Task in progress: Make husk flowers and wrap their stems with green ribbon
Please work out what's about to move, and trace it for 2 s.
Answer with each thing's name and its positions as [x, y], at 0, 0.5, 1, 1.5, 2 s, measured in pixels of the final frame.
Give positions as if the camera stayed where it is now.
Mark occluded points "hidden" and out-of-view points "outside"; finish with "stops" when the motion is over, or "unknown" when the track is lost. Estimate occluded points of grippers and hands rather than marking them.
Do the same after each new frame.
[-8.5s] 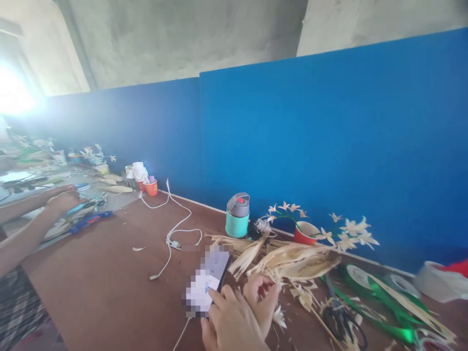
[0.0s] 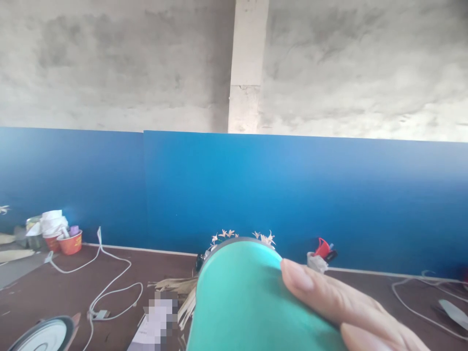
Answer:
teal insulated flask body: hidden hidden [213, 346] [206, 323] [188, 259]
grey flask lid with red button: hidden hidden [186, 316] [210, 268] [195, 234]

